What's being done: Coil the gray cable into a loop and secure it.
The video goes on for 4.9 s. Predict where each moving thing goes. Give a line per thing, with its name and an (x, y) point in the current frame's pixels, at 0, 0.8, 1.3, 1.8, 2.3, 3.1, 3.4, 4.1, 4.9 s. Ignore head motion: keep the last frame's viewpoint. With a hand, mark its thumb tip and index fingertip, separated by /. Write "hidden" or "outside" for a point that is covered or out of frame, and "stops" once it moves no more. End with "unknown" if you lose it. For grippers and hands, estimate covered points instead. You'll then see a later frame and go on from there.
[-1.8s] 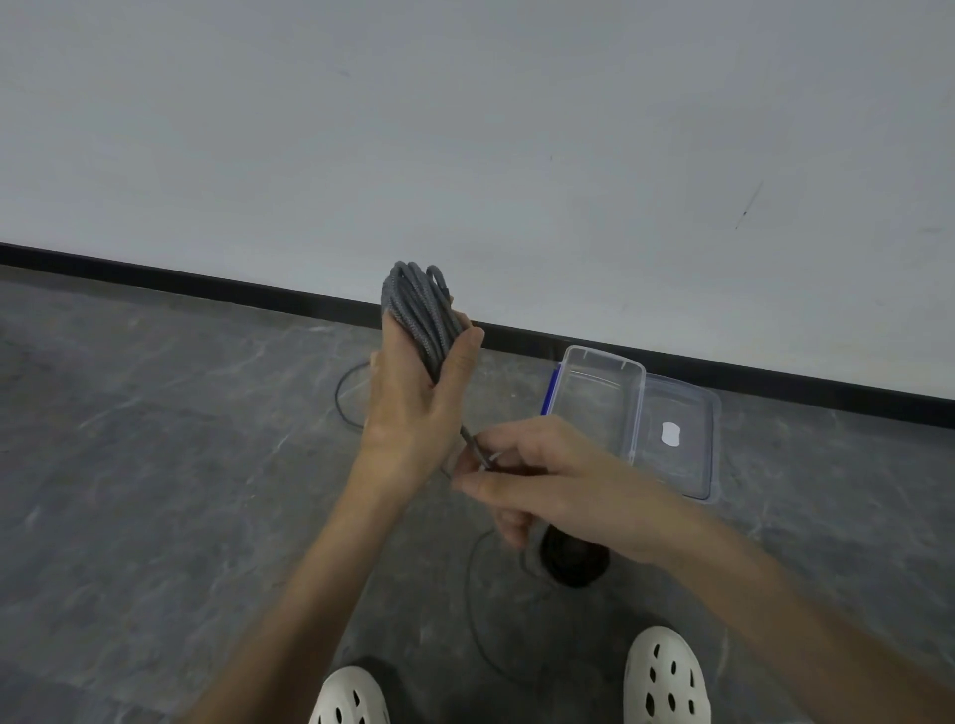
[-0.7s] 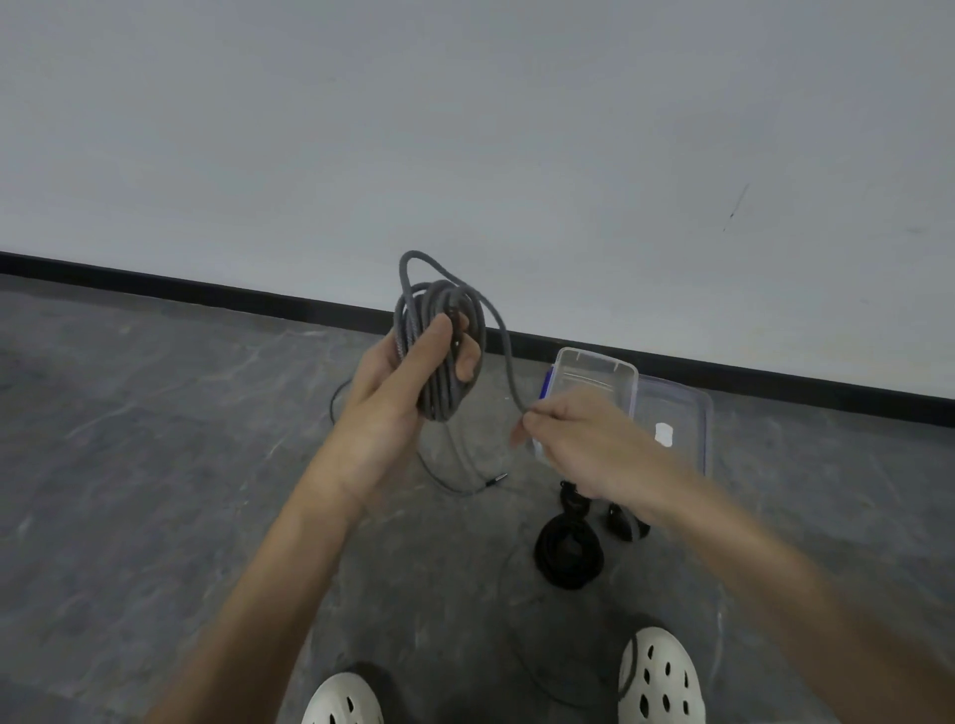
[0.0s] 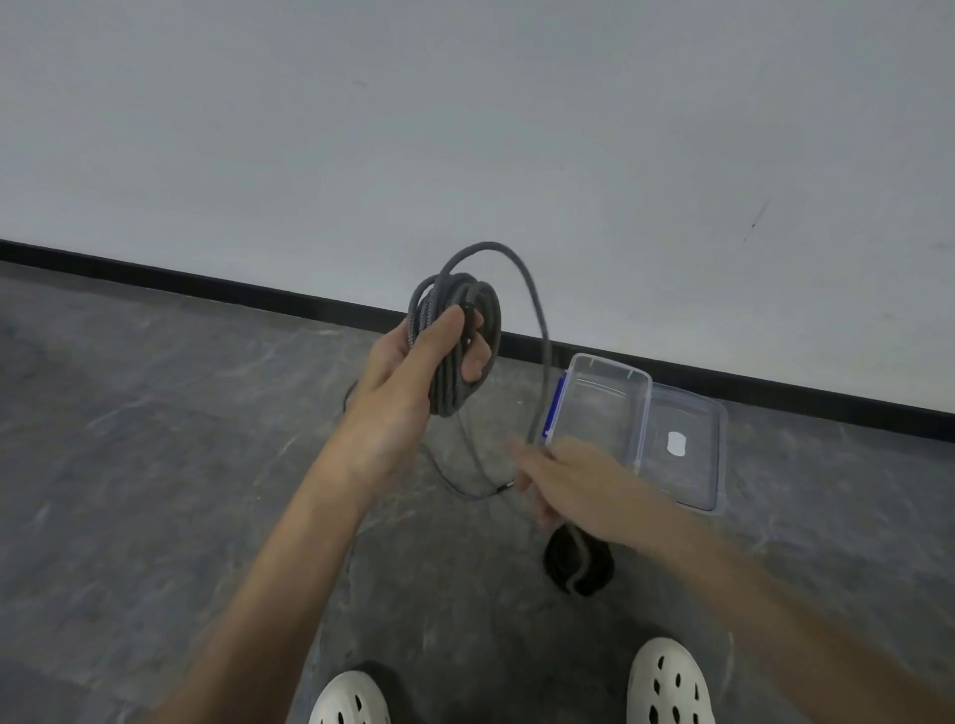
gray braided cable: (452, 337) (531, 387) (511, 376) (452, 339) (455, 339) (533, 413) (546, 405) (502, 374) (449, 328)
left hand: (461, 308)/(477, 343) (548, 370)/(550, 423) (521, 343)/(532, 400) (469, 319)/(500, 326) (496, 353)/(482, 334) (565, 404)/(556, 435) (563, 388)/(575, 433) (521, 353)/(508, 404) (496, 329)/(498, 324)
right hand: (509, 438)/(530, 506) (574, 343)/(547, 349) (550, 370)/(525, 395) (479, 448)/(475, 458) (495, 454)/(473, 464) (570, 383)/(575, 380) (589, 361)/(580, 358) (552, 375)/(551, 295) (467, 481)/(454, 466)

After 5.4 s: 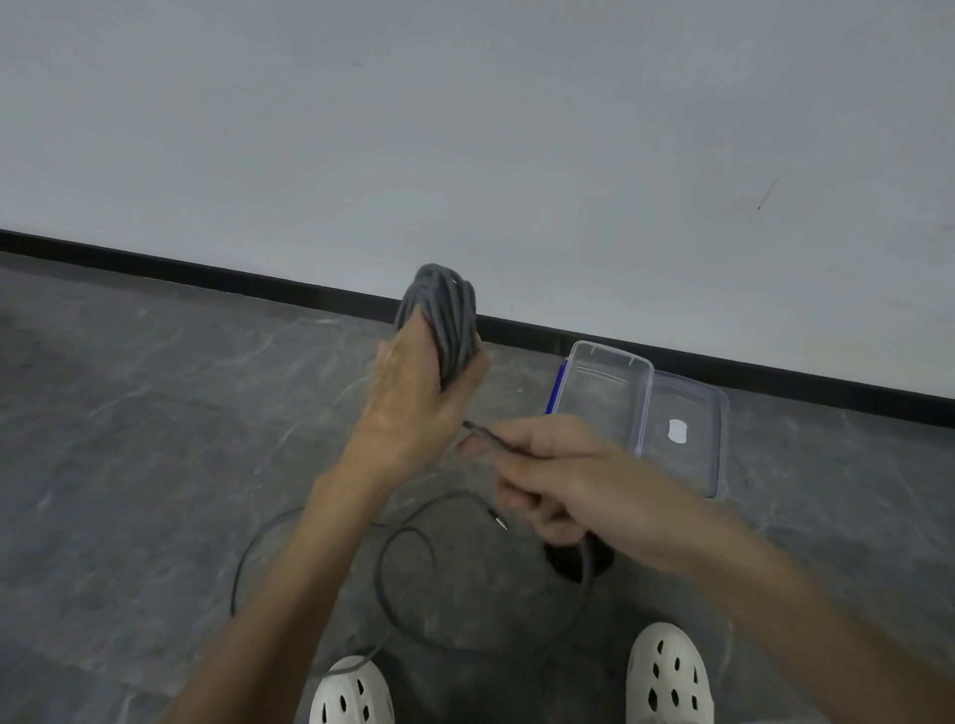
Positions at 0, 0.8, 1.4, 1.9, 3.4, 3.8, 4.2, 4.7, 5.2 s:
gray braided cable: (442, 318) (478, 357) (514, 367) (476, 340) (441, 326) (422, 315) (410, 302) (412, 302) (401, 305)
left hand: (487, 348)/(470, 328) (509, 376)/(491, 401) (539, 353)/(530, 406) (470, 306)/(486, 320) (449, 288)/(472, 317) (472, 302)/(467, 317) (471, 305)/(447, 298) (469, 319)/(446, 311) (458, 324)/(424, 316)
right hand: (488, 453)/(453, 459) (570, 377)/(568, 382) (591, 318)/(566, 350) (523, 377)/(536, 311) (469, 428)/(452, 429) (441, 479)/(425, 456) (440, 502)/(439, 482) (502, 433)/(475, 456) (539, 399)/(484, 411)

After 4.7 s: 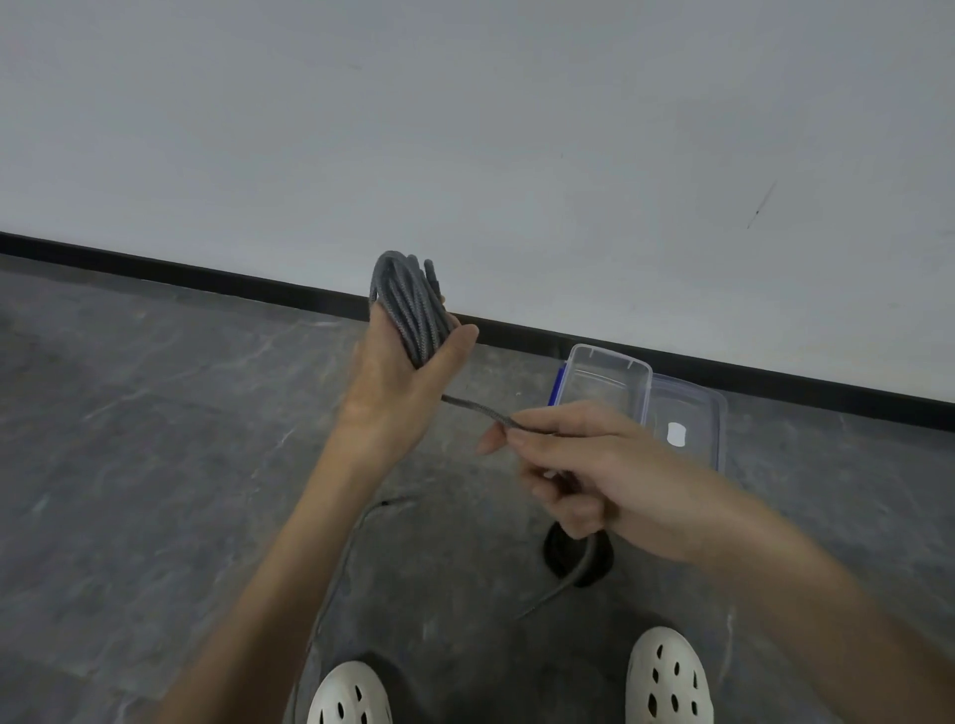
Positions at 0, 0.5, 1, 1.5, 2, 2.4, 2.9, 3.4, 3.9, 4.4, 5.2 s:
gray braided cable: (412, 306) (401, 309) (499, 381) (547, 402) (561, 401) (539, 375) (507, 346) (483, 342) (447, 326) (443, 317) (411, 306)
left hand: (469, 323)/(446, 315) (458, 328)/(424, 320) (564, 425)/(511, 406) (576, 440)/(559, 439) (586, 408)/(549, 461) (536, 364)/(542, 414) (490, 324)/(500, 357) (471, 305)/(494, 328) (430, 292)/(448, 292) (418, 284)/(440, 286) (470, 299)/(455, 308)
right hand: (502, 438)/(476, 461) (540, 404)/(484, 415) (552, 369)/(541, 408) (567, 364)/(580, 347) (605, 331)/(592, 342) (606, 308)/(585, 303) (572, 339)/(552, 358) (529, 389)/(504, 349) (479, 419)/(482, 459) (523, 401)/(502, 431) (456, 475)/(459, 507)

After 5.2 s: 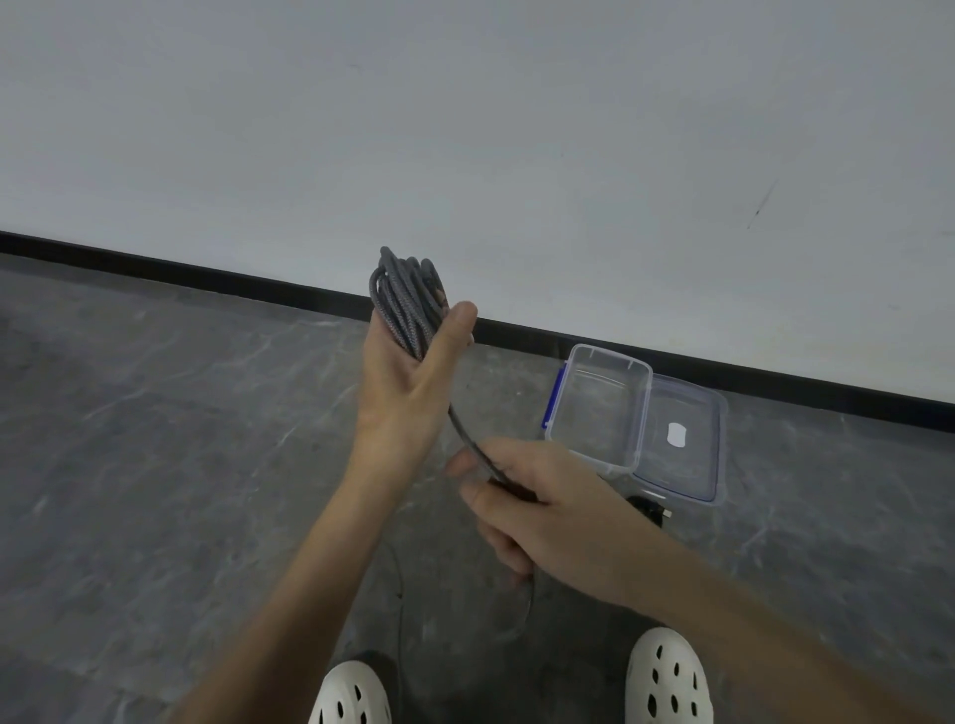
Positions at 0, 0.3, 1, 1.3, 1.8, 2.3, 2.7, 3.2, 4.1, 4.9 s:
gray braided cable: (410, 305) (408, 305) (524, 394) (532, 396) (548, 407) (525, 379) (506, 353) (433, 304) (498, 394) (520, 441)
left hand: (470, 298)/(454, 308) (480, 316)/(443, 298) (587, 437)/(577, 413) (587, 422)/(572, 421) (580, 396)/(557, 440) (548, 353)/(520, 417) (500, 325)/(508, 364) (448, 277)/(476, 318) (534, 377)/(499, 425) (560, 411)/(525, 481)
right hand: (456, 474)/(458, 506) (456, 506)/(424, 481) (536, 412)/(537, 409) (543, 411)/(546, 397) (580, 380)/(575, 364) (627, 312)/(603, 337) (571, 345)/(552, 385) (447, 487)/(436, 496) (506, 454)/(492, 477) (616, 359)/(615, 370)

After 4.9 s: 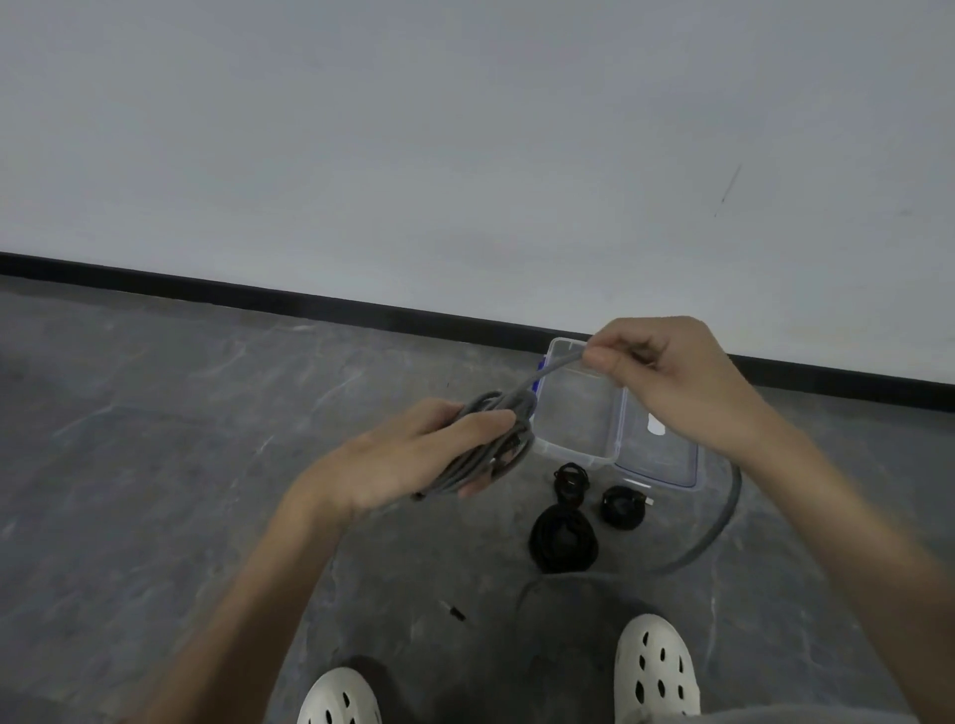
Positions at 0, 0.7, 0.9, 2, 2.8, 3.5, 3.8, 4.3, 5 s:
gray braided cable: (485, 440) (439, 342) (398, 321) (505, 383) (517, 407) (471, 366) (425, 323) (402, 312) (474, 404)
left hand: (521, 408)/(488, 480) (408, 289)/(464, 331) (380, 282)/(433, 308) (541, 411)/(516, 436) (536, 496)/(570, 440) (487, 362)/(478, 392) (453, 318)/(449, 338) (479, 340)/(449, 333) (481, 346)/(503, 417)
right hand: (579, 352)/(578, 364) (501, 377)/(497, 416) (486, 404)/(478, 443) (553, 308)/(538, 334) (555, 311)/(549, 323) (542, 340)/(515, 362) (472, 425)/(454, 419) (427, 512)/(416, 501) (493, 372)/(469, 391)

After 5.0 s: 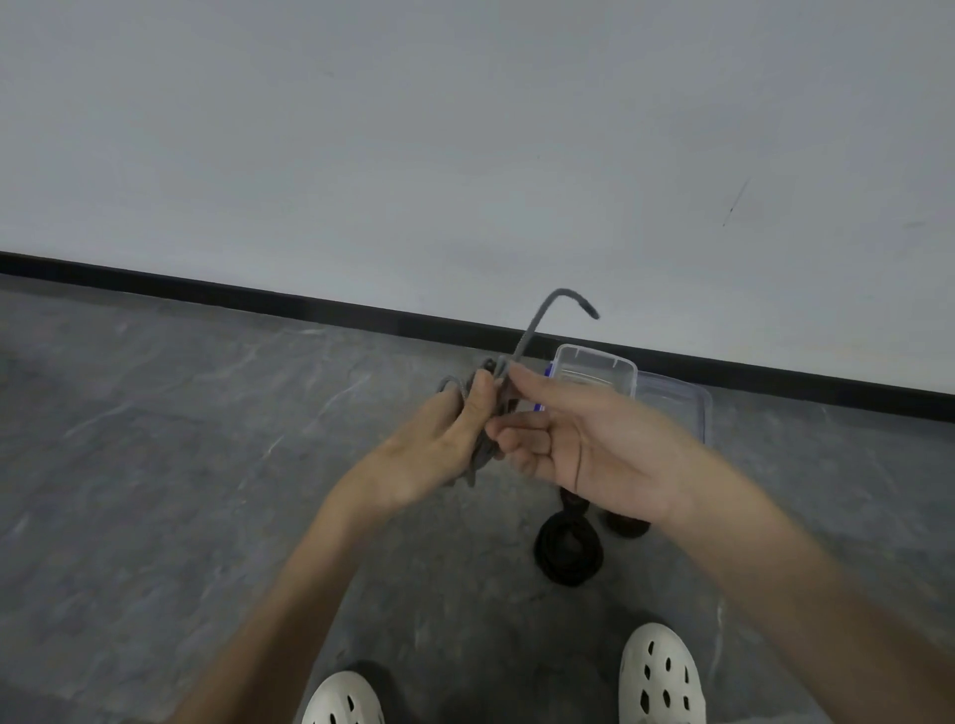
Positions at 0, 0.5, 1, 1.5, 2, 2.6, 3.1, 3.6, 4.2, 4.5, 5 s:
gray braided cable: (486, 411) (507, 409) (515, 413) (533, 423) (490, 387) (484, 378) (495, 383) (491, 395) (495, 404) (500, 417) (523, 424)
left hand: (495, 353)/(513, 424) (542, 445)/(519, 452) (546, 443)/(520, 464) (541, 449)/(543, 442) (500, 392)/(489, 404) (501, 354)/(494, 376) (508, 343)/(497, 387) (513, 378)/(501, 403) (515, 381)/(507, 411) (531, 414)/(522, 401) (538, 417)/(537, 418)
right hand: (506, 379)/(483, 397) (527, 362)/(533, 326) (578, 350)/(559, 354) (566, 401)/(570, 420) (577, 342)/(571, 334) (565, 367)/(545, 325) (546, 353)/(535, 337) (582, 336)/(560, 331) (543, 374)/(537, 351) (562, 334)/(557, 316) (551, 397)/(526, 380)

